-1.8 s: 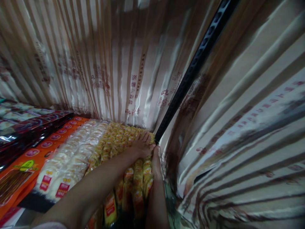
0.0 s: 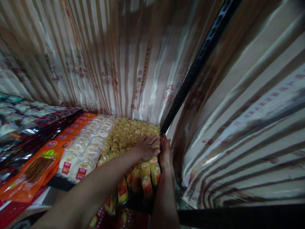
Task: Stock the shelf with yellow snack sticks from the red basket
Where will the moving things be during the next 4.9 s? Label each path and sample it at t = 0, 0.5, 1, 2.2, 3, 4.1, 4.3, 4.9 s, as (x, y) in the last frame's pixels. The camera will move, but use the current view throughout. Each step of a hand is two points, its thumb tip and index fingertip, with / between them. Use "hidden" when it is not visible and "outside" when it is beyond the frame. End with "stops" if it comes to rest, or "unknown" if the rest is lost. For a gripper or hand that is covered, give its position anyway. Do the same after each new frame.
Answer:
yellow snack stick packet: hidden hidden hidden (97, 179) (96, 164) stops
yellow snack stick packet: hidden hidden hidden (106, 190) (101, 176) (104, 175) (102, 177) (104, 178)
yellow snack stick packet: hidden hidden hidden (111, 198) (102, 197) stops
left hand: (160, 149)/(158, 140) (160, 149)/(158, 140) (156, 153)/(158, 149) (89, 193)/(94, 186) (88, 187)/(95, 172) (91, 183)/(95, 170) (90, 183)/(96, 172) (92, 176)/(93, 163)
right hand: (170, 139)/(163, 134) (177, 153)/(174, 146) (156, 208)/(155, 193) (100, 200)/(113, 182) (105, 157)/(104, 156) (99, 156)/(95, 154) (96, 159)/(95, 154) (97, 155)/(94, 151)

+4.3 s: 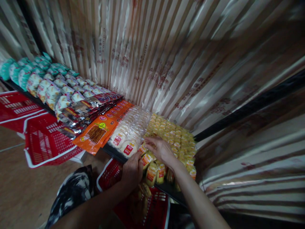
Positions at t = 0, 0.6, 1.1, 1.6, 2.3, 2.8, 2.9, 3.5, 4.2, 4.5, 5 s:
yellow snack stick packet: (143, 149) (145, 148) (141, 152) (145, 147) (145, 150) (143, 147) (142, 146) (143, 147) (135, 154) stops
yellow snack stick packet: (152, 174) (152, 174) (152, 174) (152, 174) (152, 174) (152, 174) (152, 174) (152, 174) (152, 174) (152, 174) (153, 181)
left hand: (139, 161)/(142, 154) (140, 156)/(139, 147) (143, 157)/(139, 145) (143, 165)/(141, 157) (144, 166)/(143, 157) (143, 164)/(141, 154) (143, 164)/(141, 153) (144, 164)/(141, 152) (137, 157)/(133, 149) (138, 158)/(134, 150) (139, 158)/(135, 150)
right hand: (147, 145)/(144, 140) (152, 142)/(147, 138) (150, 142)/(145, 137) (152, 146)/(151, 146) (150, 146)/(149, 147) (147, 141)/(146, 142) (146, 141)/(145, 142) (157, 148)/(154, 146) (147, 143)/(147, 142) (150, 144)/(149, 143) (151, 164)/(147, 158)

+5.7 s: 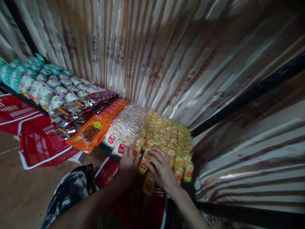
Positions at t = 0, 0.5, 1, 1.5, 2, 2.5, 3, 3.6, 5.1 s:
left hand: (138, 154)/(135, 145) (137, 156)/(141, 154) (138, 154)/(140, 155) (139, 153)/(141, 153) (139, 154)/(140, 152) (138, 154)/(140, 153) (139, 155)/(140, 155) (139, 154)/(139, 156) (148, 161)/(149, 161)
right hand: (148, 163)/(145, 159) (154, 142)/(154, 140) (151, 139)/(149, 140) (151, 139)/(149, 138) (150, 159)/(148, 151) (153, 149)/(148, 144) (154, 147)/(151, 146) (149, 146)/(149, 147) (155, 154)/(157, 146)

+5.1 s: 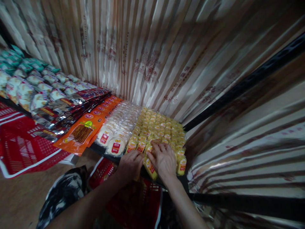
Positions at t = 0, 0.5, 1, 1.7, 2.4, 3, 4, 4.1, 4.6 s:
left hand: (142, 159)/(143, 159) (150, 163)/(153, 157) (148, 161)/(151, 156) (147, 161)/(150, 155) stops
right hand: (149, 151)/(151, 142) (154, 147)/(154, 146) (158, 140)/(154, 138) (152, 133)/(151, 132) (154, 132)/(151, 134) (161, 131)/(158, 127) (152, 133)/(151, 133) (152, 133)/(150, 133) (160, 137)/(156, 134)

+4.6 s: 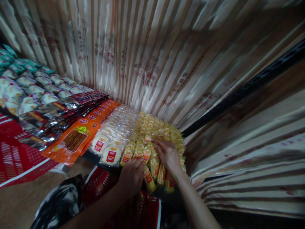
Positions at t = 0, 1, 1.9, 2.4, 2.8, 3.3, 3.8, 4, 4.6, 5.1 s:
yellow snack stick packet: (149, 179) (149, 179) (149, 179) (149, 179) (149, 179) (149, 179) (149, 179) (149, 179) (149, 179) (153, 185)
left hand: (143, 170)/(147, 163) (138, 170)/(143, 162) (138, 167)/(143, 162) (138, 167)/(142, 162) (138, 167)/(142, 163) (138, 168)/(143, 164) (138, 168)/(142, 165) (137, 168)/(142, 165) (140, 169)/(145, 164) (152, 168)/(153, 158)
right hand: (158, 145)/(154, 141) (150, 139)/(147, 137) (151, 145)/(149, 143) (151, 142)/(149, 142) (151, 141)/(148, 142) (151, 145)/(149, 142) (151, 150)/(150, 149) (149, 149)/(148, 150) (152, 147)/(149, 146) (172, 155)/(167, 152)

